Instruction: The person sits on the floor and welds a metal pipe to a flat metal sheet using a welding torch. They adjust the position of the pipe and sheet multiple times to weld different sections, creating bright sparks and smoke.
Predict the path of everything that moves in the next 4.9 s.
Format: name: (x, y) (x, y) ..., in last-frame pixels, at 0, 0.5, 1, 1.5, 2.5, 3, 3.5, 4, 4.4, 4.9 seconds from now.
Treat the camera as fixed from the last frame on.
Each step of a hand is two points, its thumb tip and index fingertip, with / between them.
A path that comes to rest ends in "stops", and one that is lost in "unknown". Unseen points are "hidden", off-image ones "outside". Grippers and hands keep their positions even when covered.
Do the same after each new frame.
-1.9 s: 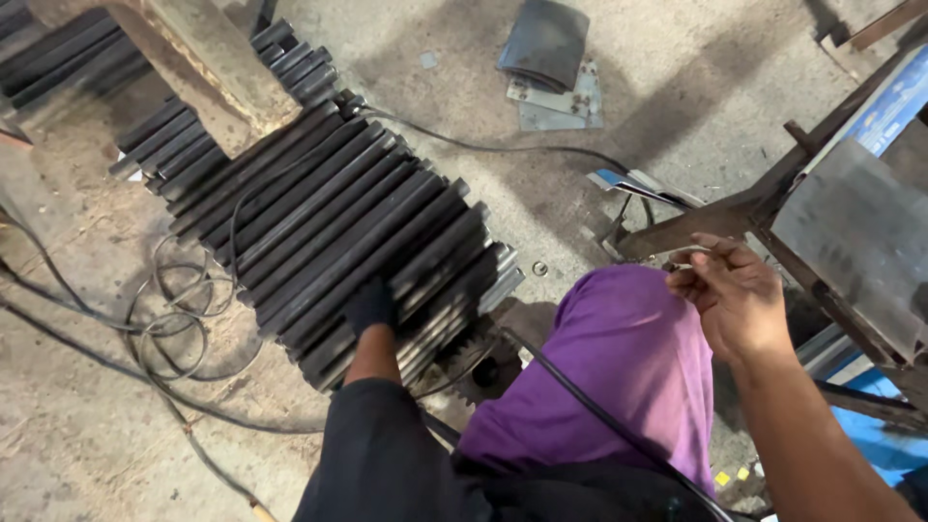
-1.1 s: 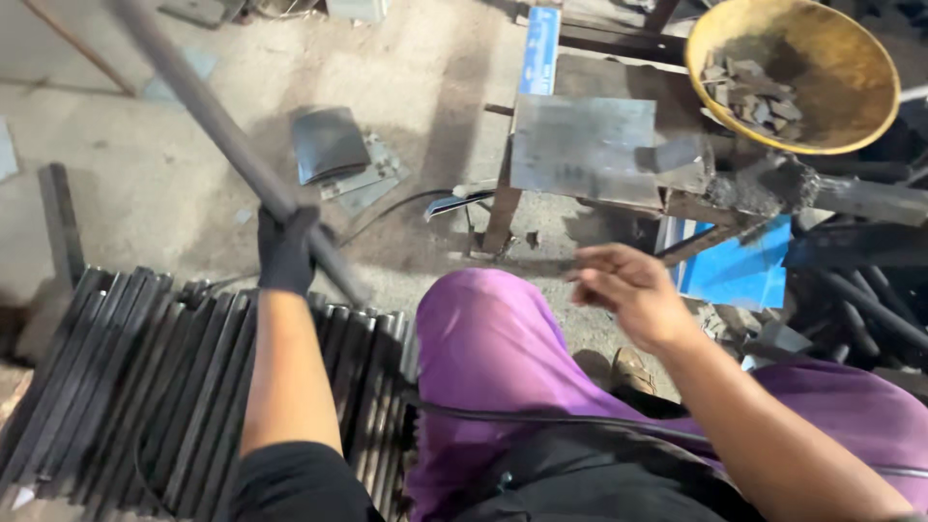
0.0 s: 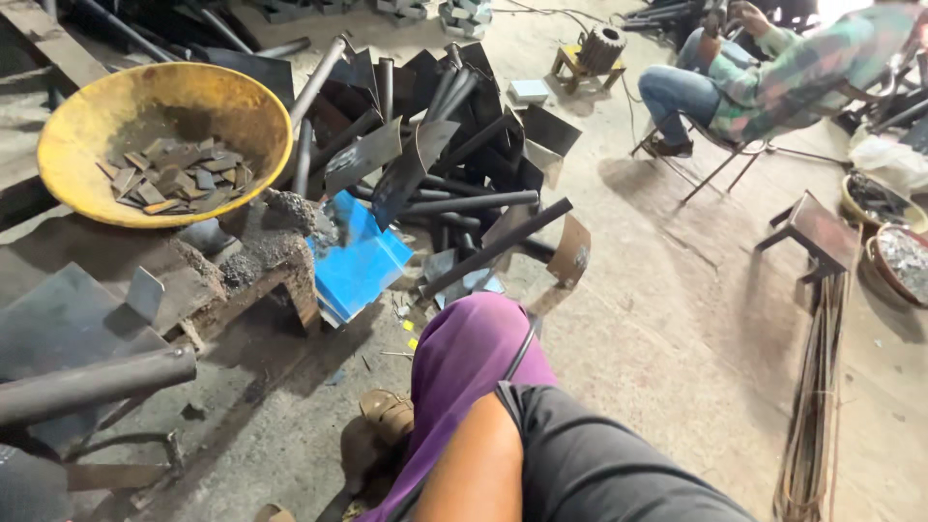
dark steel pipe: (72, 389) (107, 331) outside outside outside outside outside outside outside outside
welding electrode holder with rod: hidden hidden hidden hidden (466, 165) (379, 179) (372, 208) (370, 211) stops
left hand: (128, 240)/(104, 241) (100, 275)/(90, 269) (43, 337)/(23, 329) (68, 330)/(8, 327) (69, 322)/(7, 319) (78, 305)/outside (121, 297)/(21, 312) (131, 293)/(29, 309) (130, 291)/(30, 306) (135, 289)/(22, 311)
right hand: (565, 309)/(562, 297) (510, 328)/(505, 329) (559, 278)/(567, 279) (584, 304)/(571, 305) (481, 153)/(459, 165) (364, 234)/(377, 142) (358, 261)/(358, 170) (365, 269)/(361, 178) (360, 272)/(363, 181) (360, 275)/(352, 186)

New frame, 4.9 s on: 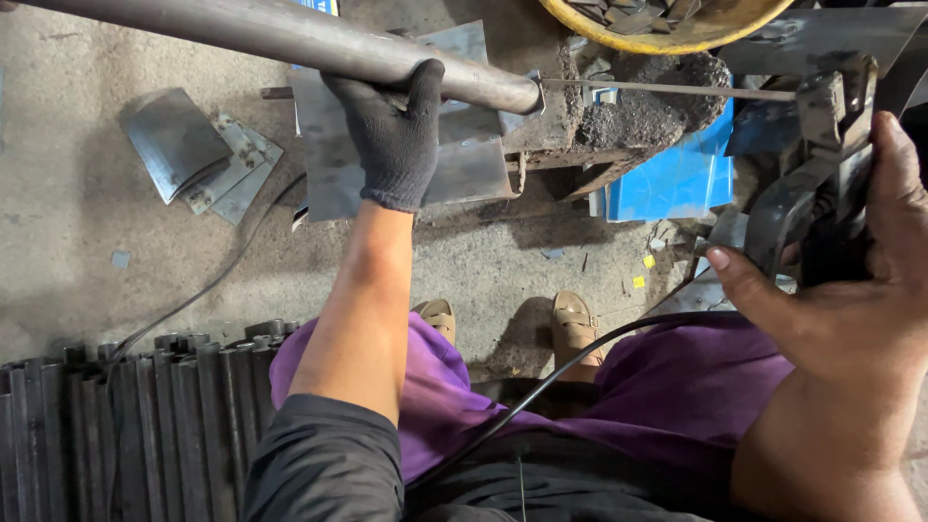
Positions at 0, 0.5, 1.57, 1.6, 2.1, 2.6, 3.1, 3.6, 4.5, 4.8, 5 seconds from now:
dark steel pipe: (297, 36) (300, 43) (301, 47) (301, 48) (318, 48) (332, 50) (334, 51) (335, 47) (348, 48) (349, 46) (356, 43)
welding electrode holder with rod: (826, 181) (803, 189) (821, 186) (821, 186) (805, 187) (788, 192) (777, 189) (776, 188) (784, 187) (784, 188) (817, 188)
right hand: (712, 243)/(862, 127) (709, 251)/(852, 131) (712, 251)/(865, 138) (712, 251)/(863, 139) (699, 252)/(855, 139) (697, 257)/(837, 139) (693, 259)/(831, 139) (683, 265)/(829, 136) (683, 262)/(816, 143) (687, 264)/(826, 143) (700, 262)/(857, 156)

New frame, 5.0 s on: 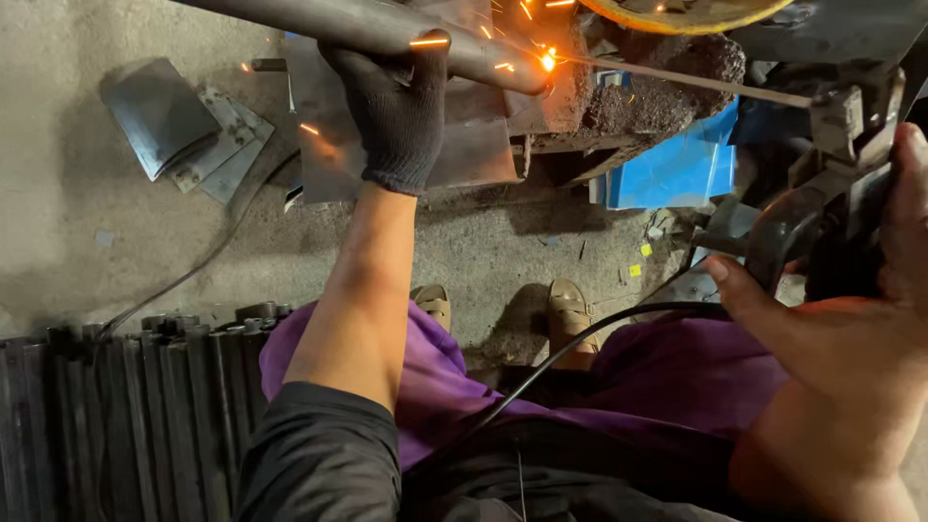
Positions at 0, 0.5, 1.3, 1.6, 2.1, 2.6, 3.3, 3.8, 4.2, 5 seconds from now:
dark steel pipe: (355, 23) (356, 14) (365, 24) (368, 31) (381, 31) (380, 26) outside outside outside outside
welding electrode holder with rod: (841, 186) (831, 181) (821, 180) (806, 179) (818, 187) (867, 207) (656, 328) (579, 317) (566, 303) (566, 325)
left hand: (442, 43)/(341, 9) (440, 32)/(348, 0) (440, 39)/(345, 6) (440, 45)/(350, 11) (446, 45)/(343, 9) (444, 42)/(361, 11) (421, 6)/outside outside outside outside
right hand: (713, 258)/(887, 154) (712, 269)/(875, 143) (712, 266)/(870, 151) (701, 268)/(850, 155) (705, 262)/(861, 155) (758, 249)/(852, 192) (606, 356)/(679, 282) (553, 347)/(584, 278) (546, 331)/(573, 268) (547, 351)/(565, 287)

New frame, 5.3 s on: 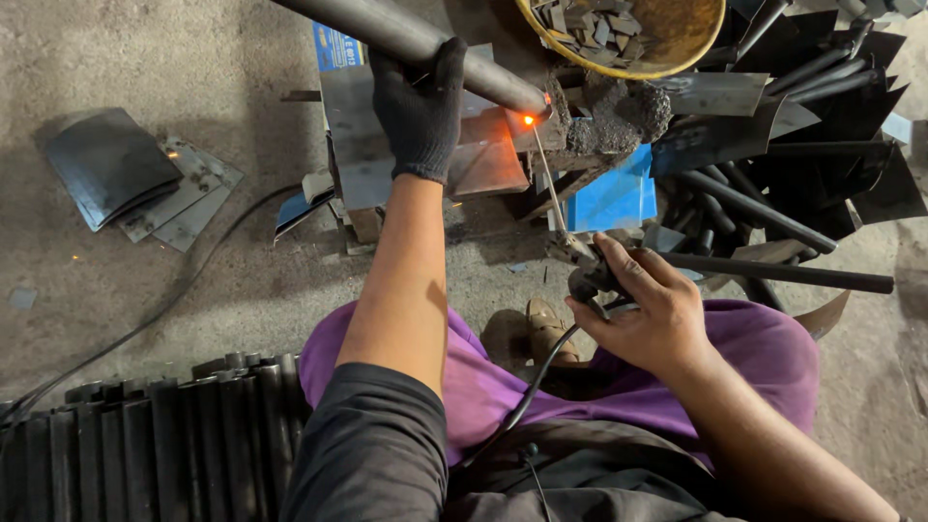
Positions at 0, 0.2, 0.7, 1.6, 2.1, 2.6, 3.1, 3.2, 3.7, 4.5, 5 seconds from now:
dark steel pipe: (399, 32) (402, 34) (408, 38) (408, 34) (300, 29) (577, 31) (204, 9) (199, 36) (167, 68) (200, 67) (194, 59)
curved steel sheet: (468, 135) (468, 135) (468, 135) (468, 135) (356, 144) (385, 27) (514, 29) (505, 28) (483, 42) (509, 51) (510, 42)
welding electrode holder with rod: (594, 265) (592, 263) (592, 264) (596, 261) (796, 235) (721, 240) (621, 205) (616, 200) (599, 203) (603, 203) (597, 211)
left hand: (460, 47)/(403, 23) (458, 49)/(401, 22) (460, 48)/(398, 20) (454, 45)/(390, 16) (419, 18)/(388, 25) (549, 74)/(547, 27) (427, 67)/(398, 55) (404, 76)/(374, 61) (376, 89)/(344, 61) (388, 78)/(355, 62) (386, 75)/(354, 56)
right hand: (574, 300)/(597, 233) (574, 297)/(596, 232) (575, 294)/(597, 232) (580, 292)/(603, 230) (748, 262)/(806, 203) (681, 261)/(730, 215) (589, 232)/(637, 176) (581, 232)/(628, 173) (566, 231)/(611, 176) stops

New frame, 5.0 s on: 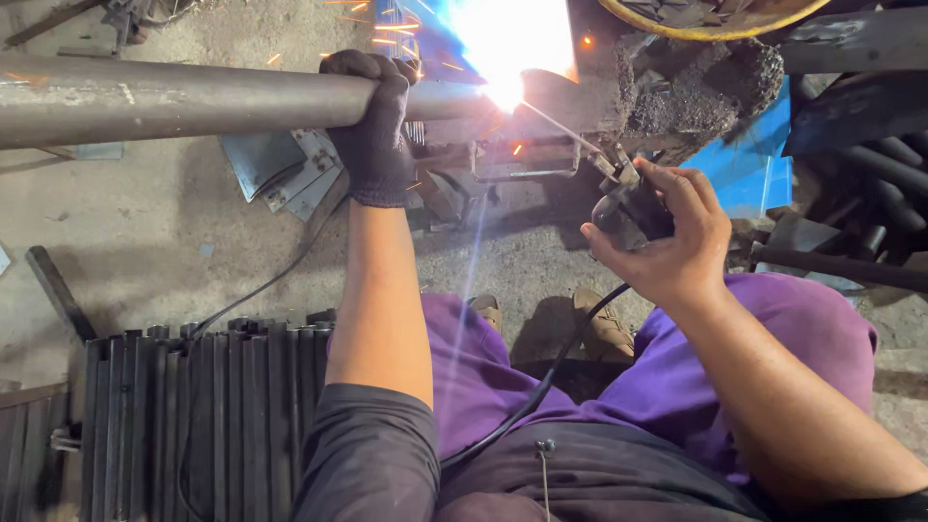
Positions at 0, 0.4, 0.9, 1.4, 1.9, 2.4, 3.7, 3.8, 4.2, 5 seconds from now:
dark steel pipe: (246, 101) (247, 102) (248, 101) (241, 100) (235, 153) (500, 109) (555, 283) (551, 290) (547, 284) (540, 264)
curved steel sheet: (500, 32) (499, 33) (492, 34) (482, 29) (475, 16) (614, 275) (528, 260) (532, 255) (532, 249) (525, 248)
welding electrode holder with rod: (631, 200) (627, 203) (623, 207) (900, 204) (872, 381) hidden hidden hidden hidden hidden
small steel tab: hidden hidden hidden (503, 93) (521, 126) hidden hidden hidden hidden hidden
left hand: (402, 82)/(368, 72) (400, 84)/(366, 73) (404, 79)/(367, 68) (401, 86)/(371, 76) (326, 105)/(308, 111) (539, 176)/(523, 150) (555, 276)/(563, 281) (555, 285)/(559, 291) (543, 289)/(559, 287) (564, 341)/(556, 321)
right hand: (593, 228)/(640, 163) (589, 231)/(635, 167) (587, 233)/(632, 170) outside (899, 361)/(856, 352) (825, 360)/(813, 349) (679, 311)/(683, 301) (677, 310)/(681, 301) (673, 303)/(676, 288) (681, 301)/(685, 289)

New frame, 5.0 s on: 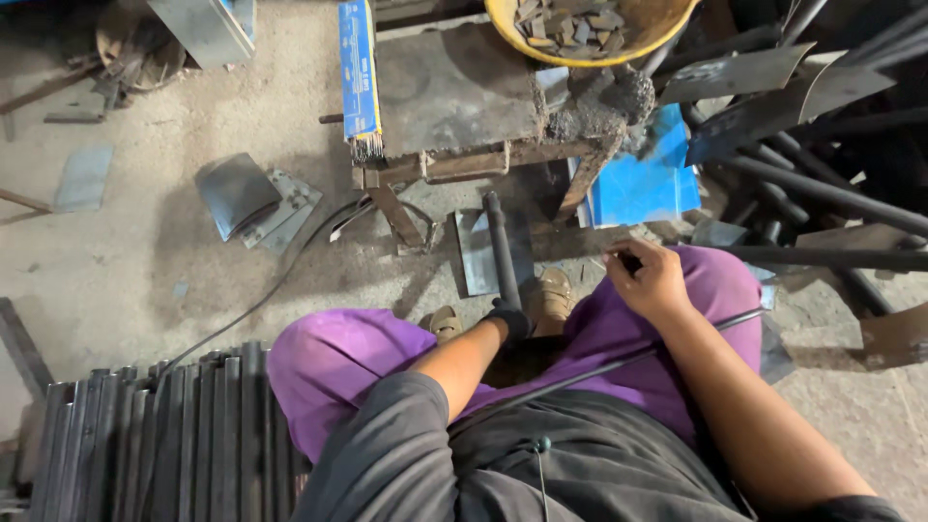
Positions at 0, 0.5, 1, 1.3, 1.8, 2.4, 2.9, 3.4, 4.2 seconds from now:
dark steel pipe: (503, 261) (503, 262) (507, 253) (513, 241) (511, 251) (508, 243) (509, 244) (518, 235) (507, 242)
curved steel sheet: (490, 249) (491, 248) (493, 235) stops
left hand: (530, 329)/(522, 313) (533, 333)/(515, 311) (543, 308)/(507, 302) (538, 266)/(524, 273) (534, 279)/(529, 290) (529, 268)/(520, 267) (533, 271)/(520, 270) (546, 303)/(554, 267) (529, 276)/(515, 261)
right hand: (607, 259)/(610, 250) (603, 246)/(607, 240) (618, 234)/(622, 230) stops

